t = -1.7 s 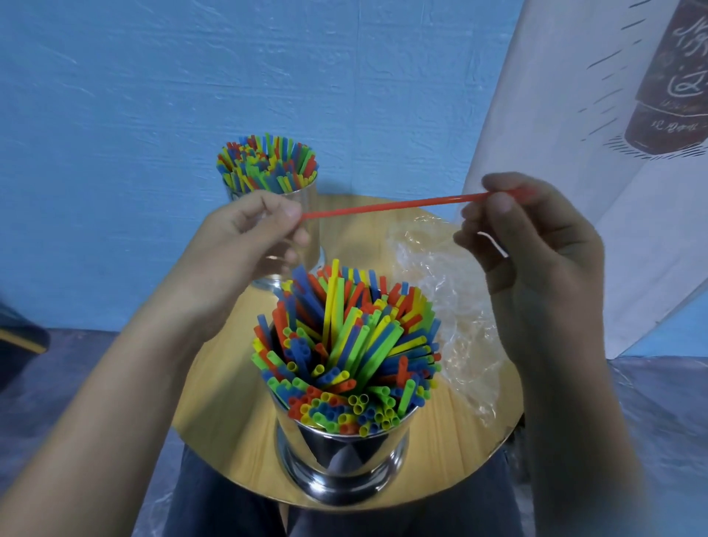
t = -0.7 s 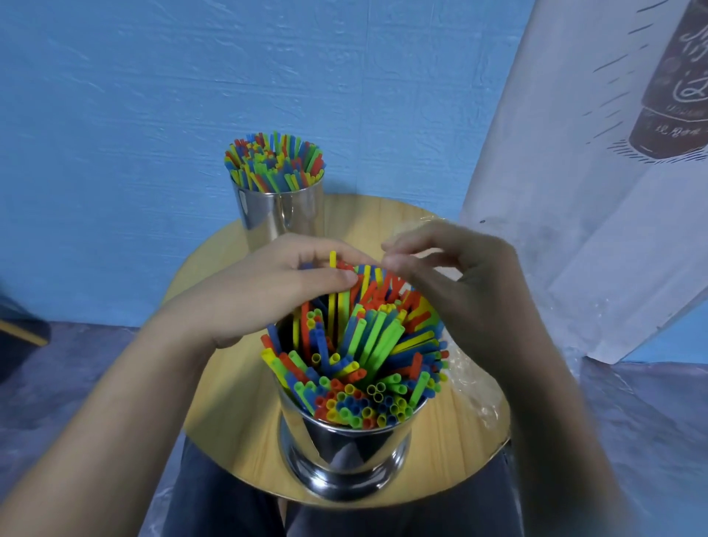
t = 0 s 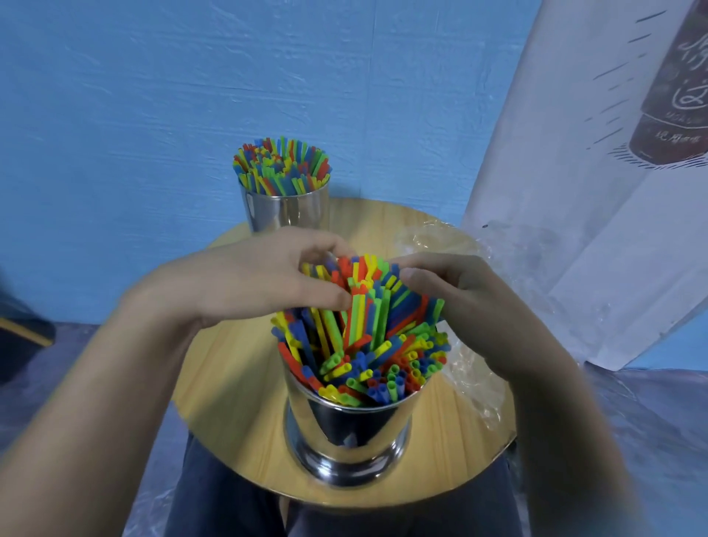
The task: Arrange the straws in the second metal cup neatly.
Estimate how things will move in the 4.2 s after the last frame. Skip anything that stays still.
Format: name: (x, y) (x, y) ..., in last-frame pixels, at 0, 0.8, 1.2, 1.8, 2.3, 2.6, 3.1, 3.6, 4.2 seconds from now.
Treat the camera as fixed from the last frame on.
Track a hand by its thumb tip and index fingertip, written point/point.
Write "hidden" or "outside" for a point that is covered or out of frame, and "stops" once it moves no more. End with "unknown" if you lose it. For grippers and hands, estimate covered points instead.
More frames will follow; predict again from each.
bunch of yellow and green straws: hidden (387, 252) (393, 249) (373, 228) (311, 178) (334, 193) (370, 218) (365, 217) (315, 179)
left hand: (355, 298)/(366, 279) (390, 269)/(382, 264) (406, 258)/(396, 264) (372, 204)/(352, 222) (264, 125)/(271, 137) (300, 141)/(303, 152) (365, 196)/(350, 197) (374, 198)/(380, 194) (261, 131)/(267, 130)
right hand: (405, 271)/(378, 282) (379, 245)/(380, 249) (381, 243)/(394, 242) (394, 255)/(393, 234) (393, 249)/(389, 227) (393, 230)/(377, 245) (381, 243)/(387, 247) (378, 254)/(389, 252) (390, 245)/(386, 228)

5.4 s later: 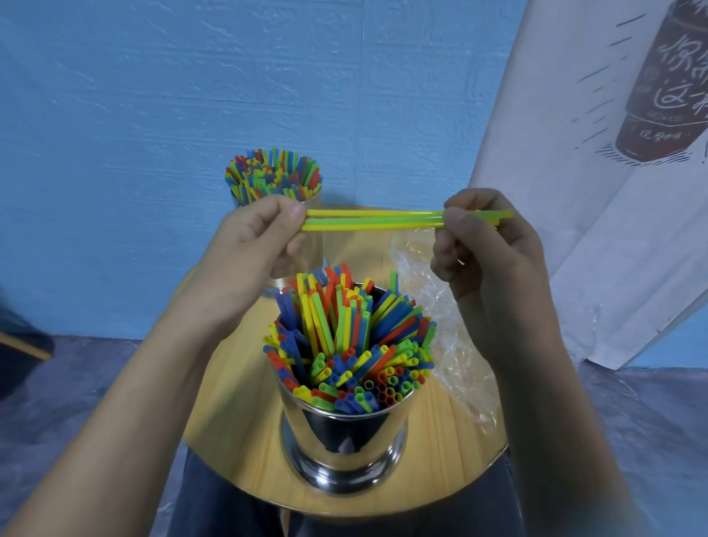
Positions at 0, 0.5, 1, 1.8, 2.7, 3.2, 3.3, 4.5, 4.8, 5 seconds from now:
bunch of yellow and green straws: (387, 220) (409, 232) (432, 245) (383, 269) hidden hidden hidden hidden hidden hidden
yellow straw: hidden hidden hidden hidden (341, 313) (283, 212) (286, 212) (412, 239) (446, 246) (388, 275)
left hand: (301, 205)/(303, 239) (335, 250)/(359, 250) (324, 262)/(357, 275) (349, 294)/(368, 292) (362, 280)/(359, 275) (230, 126)/(234, 109) (220, 130)/(223, 119) (334, 258)/(355, 267) (329, 265)/(348, 276) (328, 264)/(342, 280)

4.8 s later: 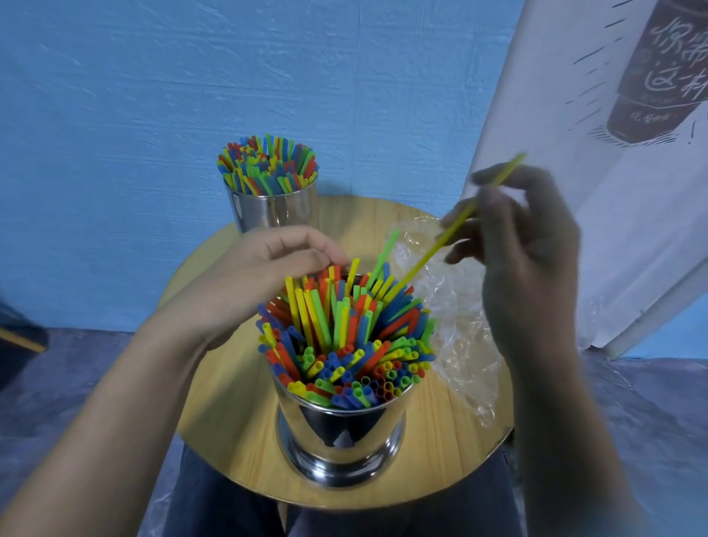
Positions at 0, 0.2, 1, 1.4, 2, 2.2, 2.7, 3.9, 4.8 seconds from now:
metal cup of colorful straws: (340, 423) (340, 423) (336, 440) (335, 442) (333, 447) stops
yellow straw: (447, 236) (386, 266) hidden hidden hidden hidden hidden hidden hidden
blue straw: hidden hidden hidden hidden hidden (367, 298) (343, 231) (352, 207) (371, 226)
left hand: (325, 256)/(344, 267) (324, 255)/(339, 271) (392, 285)/(394, 264) (365, 277)/(370, 276) (354, 286)/(366, 285) (368, 288)/(375, 292) (357, 210)/(365, 180) (273, 168)/(256, 167) (280, 215)/(278, 221)
right hand: (488, 190)/(479, 184) (394, 238)/(409, 205) (394, 275)/(381, 301) (394, 283)/(374, 291) (381, 298)/(370, 301) (382, 281)/(378, 292) (388, 270)/(377, 275) (404, 249)/(390, 235) (444, 225)/(427, 219)

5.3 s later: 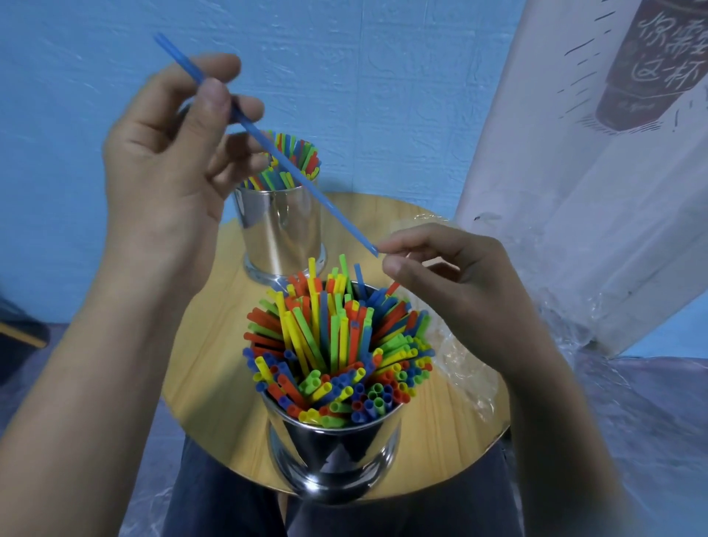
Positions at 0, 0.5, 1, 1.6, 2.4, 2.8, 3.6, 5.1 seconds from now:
blue straw: (271, 148) (350, 271) hidden hidden hidden hidden hidden hidden
blue straw: hidden hidden hidden (359, 300) (338, 200) (321, 200) (440, 244) hidden
left hand: (219, 87)/(236, 75) (340, 225)/(360, 204) (343, 256)/(368, 256) (340, 256)/(363, 258) (324, 157)/(332, 157) (276, 153)/(257, 134) (347, 261)/(370, 262) (375, 285)/(383, 280)
right hand: (386, 261)/(377, 252) (384, 292)/(378, 294) (373, 293)/(363, 296) (370, 291)/(360, 297) (385, 254)/(380, 237) (388, 268)/(386, 235) (478, 191)/(470, 186) (400, 264)/(391, 282)

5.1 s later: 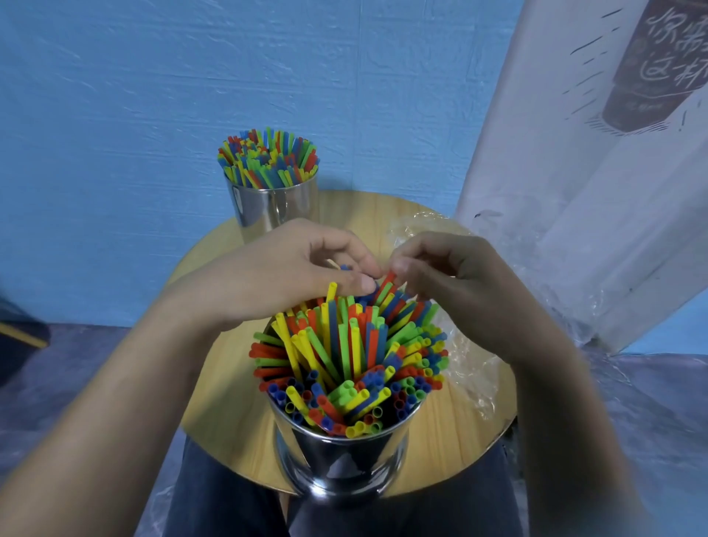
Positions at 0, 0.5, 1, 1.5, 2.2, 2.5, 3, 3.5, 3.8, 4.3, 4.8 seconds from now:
red straw: (384, 287) (337, 200) (388, 198) (475, 234) hidden hidden hidden hidden hidden hidden hidden
pair of blue straws: hidden hidden hidden hidden hidden hidden (371, 280) (342, 220) (316, 192) (331, 217) (343, 201)
left hand: (374, 283)/(382, 278) (316, 151)/(327, 143) (307, 185)/(303, 187) (377, 291)/(384, 282) (374, 246)/(378, 237) (371, 266)/(371, 258) (382, 268)/(386, 248) (341, 166)/(341, 133) (267, 117)/(256, 87) (259, 157)/(257, 152) (262, 171)/(261, 167)
right hand: (399, 262)/(391, 280) (394, 249)/(384, 249) (461, 211)/(450, 202) (538, 178)/(512, 189) (380, 284)/(381, 288) (382, 285)/(381, 296) (396, 232)/(397, 242) (382, 252)/(372, 259) (376, 258)/(361, 263) (401, 241)/(386, 250) (428, 231)/(412, 216)

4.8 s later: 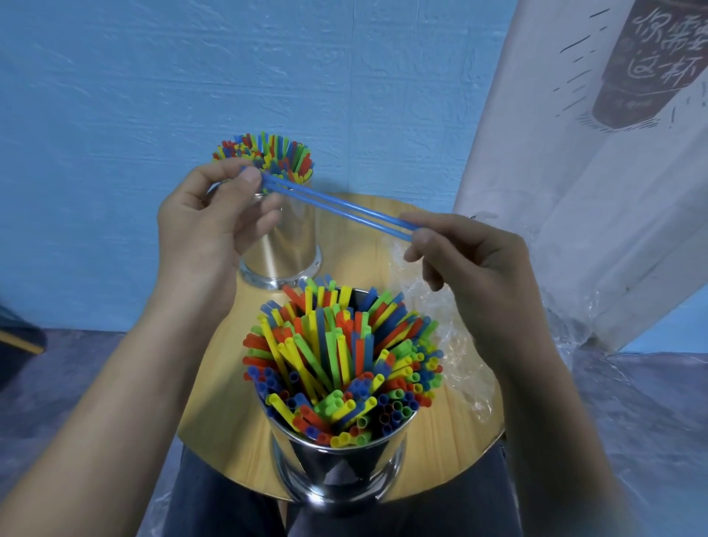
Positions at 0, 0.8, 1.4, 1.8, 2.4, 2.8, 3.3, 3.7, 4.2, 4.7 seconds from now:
metal cup of colorful straws: (337, 453) (337, 453) (336, 437) (336, 443) stops
pair of blue straws: (335, 206) (456, 227) (369, 277) (366, 287) hidden hidden hidden hidden hidden hidden
blue straw: hidden hidden hidden hidden hidden (375, 277) (317, 201) (336, 203) (464, 227) (374, 296)
left hand: (254, 176)/(253, 172) (336, 273)/(363, 273) (325, 260)/(350, 271) (345, 271)/(365, 266) (368, 296)/(376, 286) (382, 289)/(386, 282) (276, 143)/(261, 112) (280, 172)/(258, 166) (347, 264)/(366, 263) (337, 280)/(361, 277)
right hand: (421, 235)/(404, 221) (500, 181)/(488, 203) (372, 259)/(372, 234) (402, 253)/(380, 270) (389, 277)/(380, 294) (398, 243)/(395, 259) (391, 260)/(378, 244) (416, 246)/(409, 230) (525, 180)/(507, 186) (398, 234)/(383, 270)

